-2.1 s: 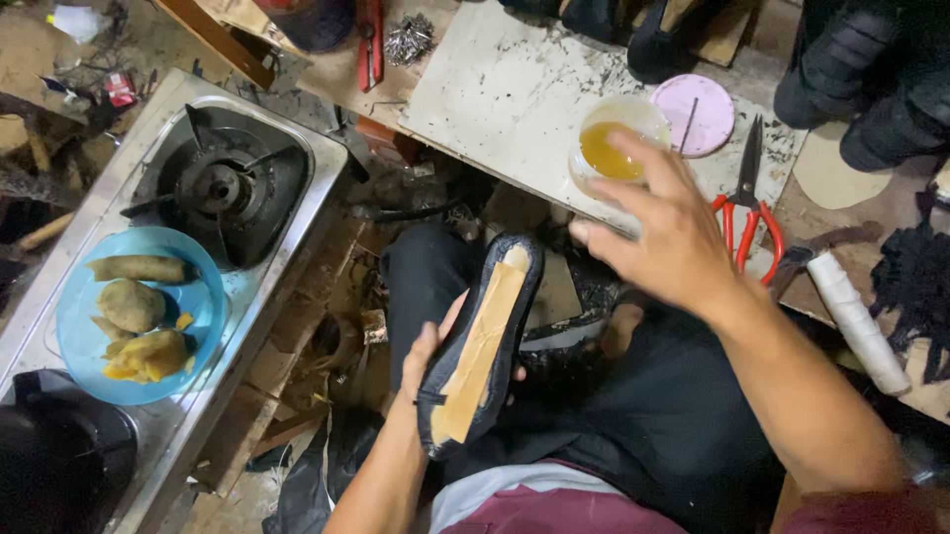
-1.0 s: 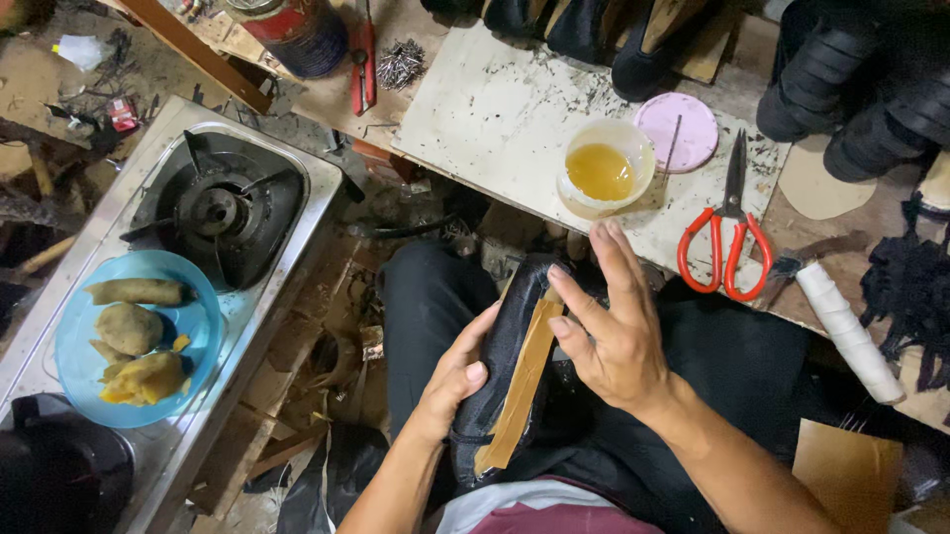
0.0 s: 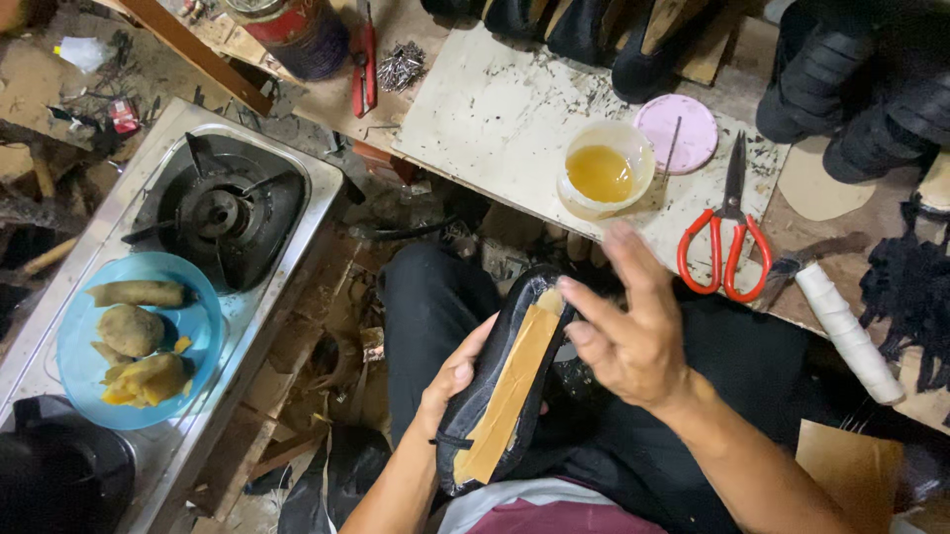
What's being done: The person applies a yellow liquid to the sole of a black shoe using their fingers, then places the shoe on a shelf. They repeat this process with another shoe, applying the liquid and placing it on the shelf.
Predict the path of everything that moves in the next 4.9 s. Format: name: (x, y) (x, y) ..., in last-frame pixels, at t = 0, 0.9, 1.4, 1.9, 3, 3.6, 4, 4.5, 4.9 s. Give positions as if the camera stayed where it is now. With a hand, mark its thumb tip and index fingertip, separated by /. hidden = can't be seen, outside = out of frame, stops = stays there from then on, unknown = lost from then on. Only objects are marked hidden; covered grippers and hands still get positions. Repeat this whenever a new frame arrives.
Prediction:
black shoe with tan sole strip: (502, 383) (498, 388) (473, 391) (492, 379) (525, 385) (525, 387) (523, 382) (509, 375) (500, 371)
left hand: (463, 367)/(513, 313) (459, 374)/(511, 322) (433, 360)/(513, 348) (457, 369)/(483, 310) (493, 384)/(520, 321) (497, 386)/(520, 324) (495, 379)/(517, 316) (479, 366)/(498, 308) (468, 361)/(488, 305)
right hand: (577, 318)/(569, 281) (570, 321)/(558, 289) (597, 230)/(605, 198) (585, 194)/(611, 181) (564, 352)/(545, 321) (555, 337)/(545, 309) (553, 352)/(541, 326) (569, 220)/(593, 175) (584, 191)/(617, 188)

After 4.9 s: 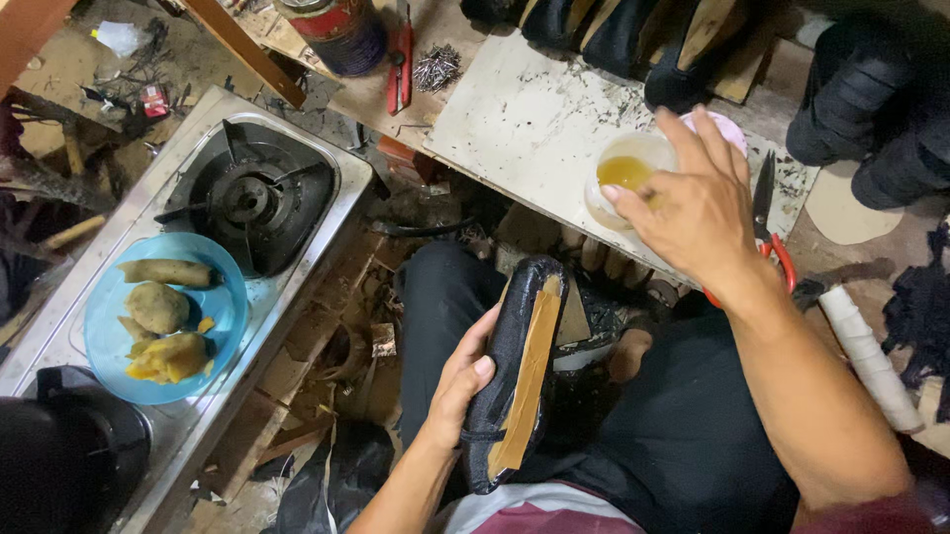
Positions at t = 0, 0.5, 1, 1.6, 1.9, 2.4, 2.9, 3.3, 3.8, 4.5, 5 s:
black shoe with tan sole strip: (515, 374) (534, 371) (538, 375) (536, 369) (535, 368) (542, 377) (541, 369) (545, 368) (525, 365) (520, 360) (539, 348)
left hand: (484, 362)/(506, 308) (505, 365)/(521, 308) (509, 372)/(526, 313) (505, 360)/(525, 305) (504, 351)/(528, 301) (509, 364)/(531, 311) (510, 355)/(531, 304) (513, 351)/(535, 302) (488, 352)/(521, 303) (486, 353)/(505, 300) (506, 345)/(522, 290)
right hand: (609, 201)/(641, 200) (591, 370)/(578, 328) (561, 408)/(548, 350) (571, 438)/(554, 372) (555, 439)/(539, 374) (573, 388)/(565, 334) (587, 398)/(558, 359) (568, 418)/(549, 379) (618, 292)/(622, 267) (624, 193)/(648, 198) (551, 414)/(536, 367)

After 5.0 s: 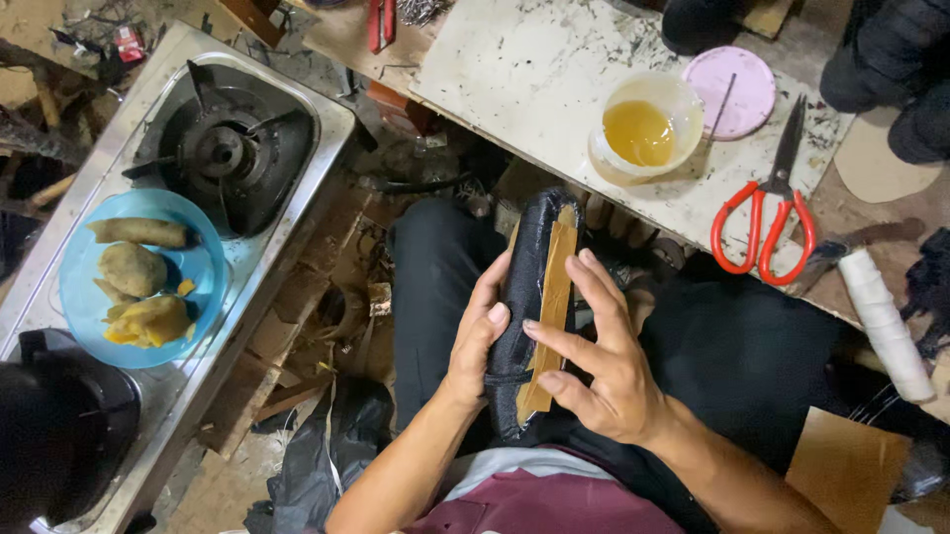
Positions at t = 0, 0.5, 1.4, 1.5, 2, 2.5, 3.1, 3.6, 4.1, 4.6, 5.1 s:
black shoe with tan sole strip: (534, 313) (542, 319) (528, 328) (530, 331) (526, 334) (532, 338) (539, 339) (552, 343) (557, 349) stops
left hand: (499, 309)/(518, 251) (514, 304)/(527, 257) (497, 316)/(515, 267) (497, 318)/(515, 269) (496, 319)/(519, 276) (503, 318)/(528, 284) (506, 313)/(534, 283) (525, 318)/(555, 285) (531, 324)/(563, 292) (532, 330)/(568, 302) (533, 332)/(565, 302)
right hand: (543, 381)/(530, 333) (536, 391)/(525, 363) (621, 236)/(633, 205) (622, 207)/(641, 170) (604, 174)/(639, 134) (619, 162)/(652, 165) (597, 308)/(596, 284) (566, 402)/(554, 349) (553, 433)/(537, 361) (541, 441)/(528, 364) (545, 433)/(531, 359)

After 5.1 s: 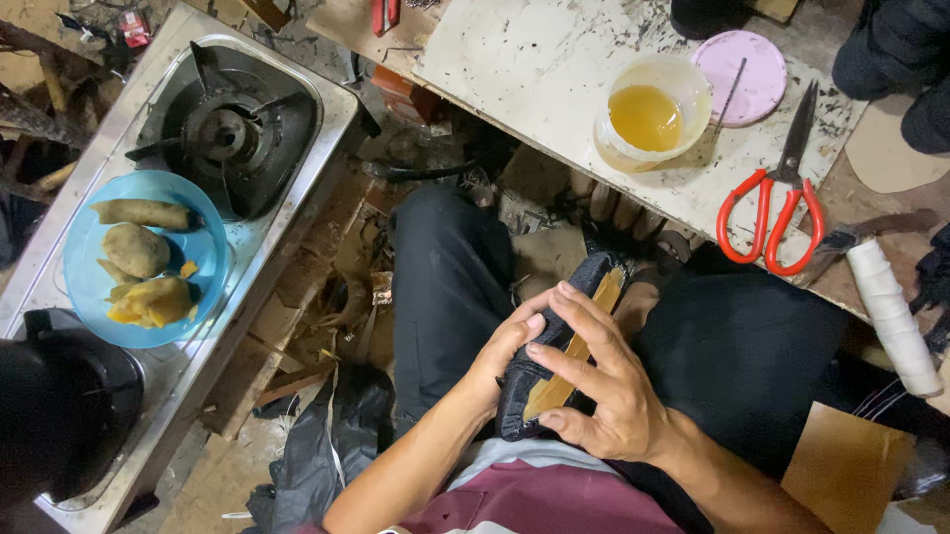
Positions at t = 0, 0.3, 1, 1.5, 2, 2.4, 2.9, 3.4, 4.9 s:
left hand: (535, 321)/(568, 292) (534, 317)/(565, 288) (538, 321)/(569, 291) (543, 322)/(571, 293) (546, 327)/(575, 298) (547, 329)/(575, 296) (535, 333)/(563, 289) (536, 362)/(558, 292) (537, 367)/(555, 289)
right hand: (543, 420)/(531, 346) (555, 404)/(547, 336) (549, 389)/(542, 332) (562, 374)/(560, 322) (561, 370)/(556, 321) (567, 370)/(563, 323) (582, 366)/(582, 314) (609, 349)/(614, 297) (604, 321)/(604, 293)

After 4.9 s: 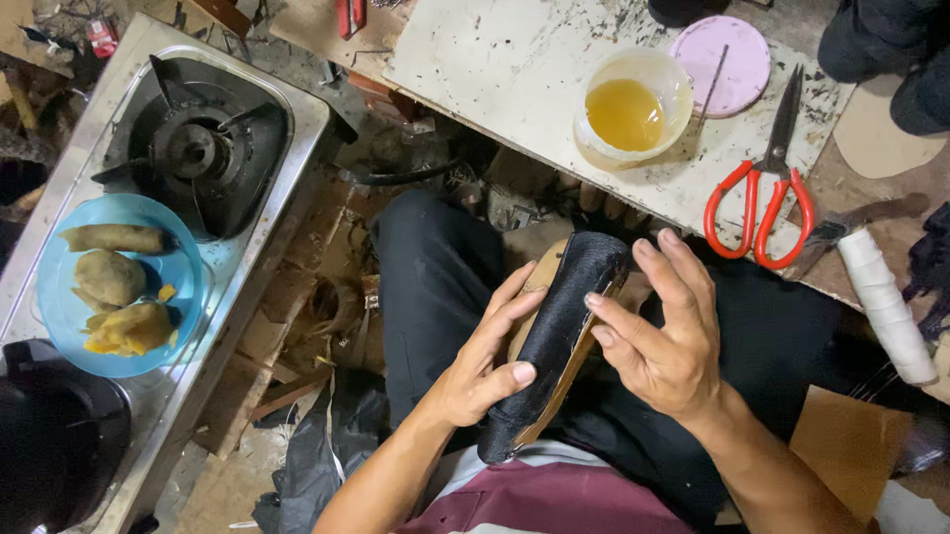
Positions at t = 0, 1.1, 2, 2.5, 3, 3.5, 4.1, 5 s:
black shoe with tan sole strip: (555, 344) (506, 331) (519, 331) (526, 333) (531, 330) (523, 312) (531, 268) (499, 257)
left hand: (528, 374)/(543, 292) (492, 339)/(483, 274) (503, 315)/(511, 269) (506, 309)/(522, 267) (514, 332)/(520, 275) (496, 278)/(528, 248) (499, 227)/(536, 202) (458, 257)/(478, 193)
right hand: (593, 324)/(592, 296) (599, 170)/(631, 117) (590, 311)/(589, 260) (584, 330)/(584, 273) (581, 328)/(583, 267) (582, 319)/(570, 280) (563, 324)/(557, 273) (595, 331)/(597, 263)

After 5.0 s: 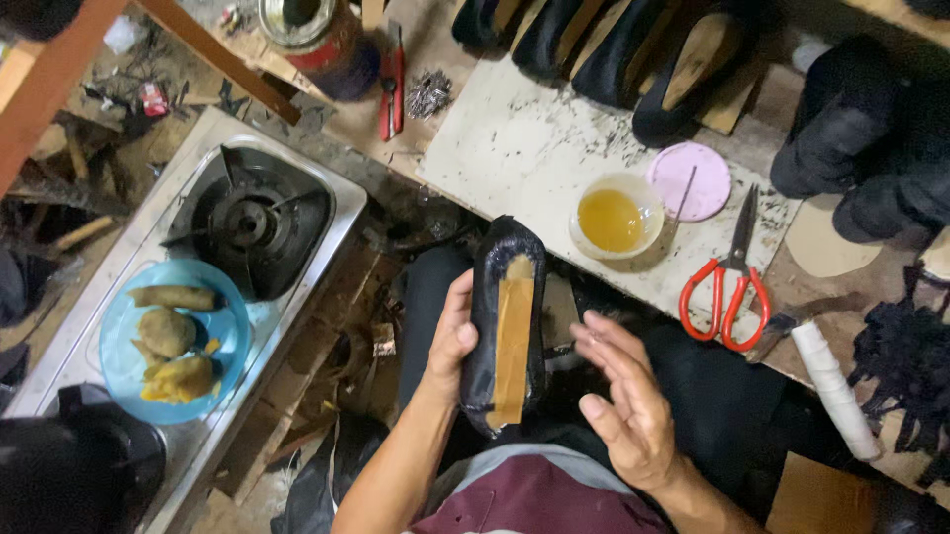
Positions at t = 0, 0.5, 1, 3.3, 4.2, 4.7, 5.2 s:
black shoe with tan sole strip: (505, 326) (519, 318) (545, 350) outside hidden hidden hidden
black shoe with tan sole strip: hidden hidden hidden outside (548, 375) (534, 356) (531, 332)
left hand: (471, 330)/(488, 269) (479, 327)/(485, 243) (438, 307)/(491, 302) outside (499, 385)/(523, 320) (524, 333)/(536, 304) (504, 336)/(521, 289)
right hand: (586, 399)/(589, 338) (563, 409)/(582, 322) (655, 366)/(681, 296) (605, 354)/(617, 308) (587, 298)/(612, 236) (527, 378)/(532, 328) (525, 381)/(546, 314)

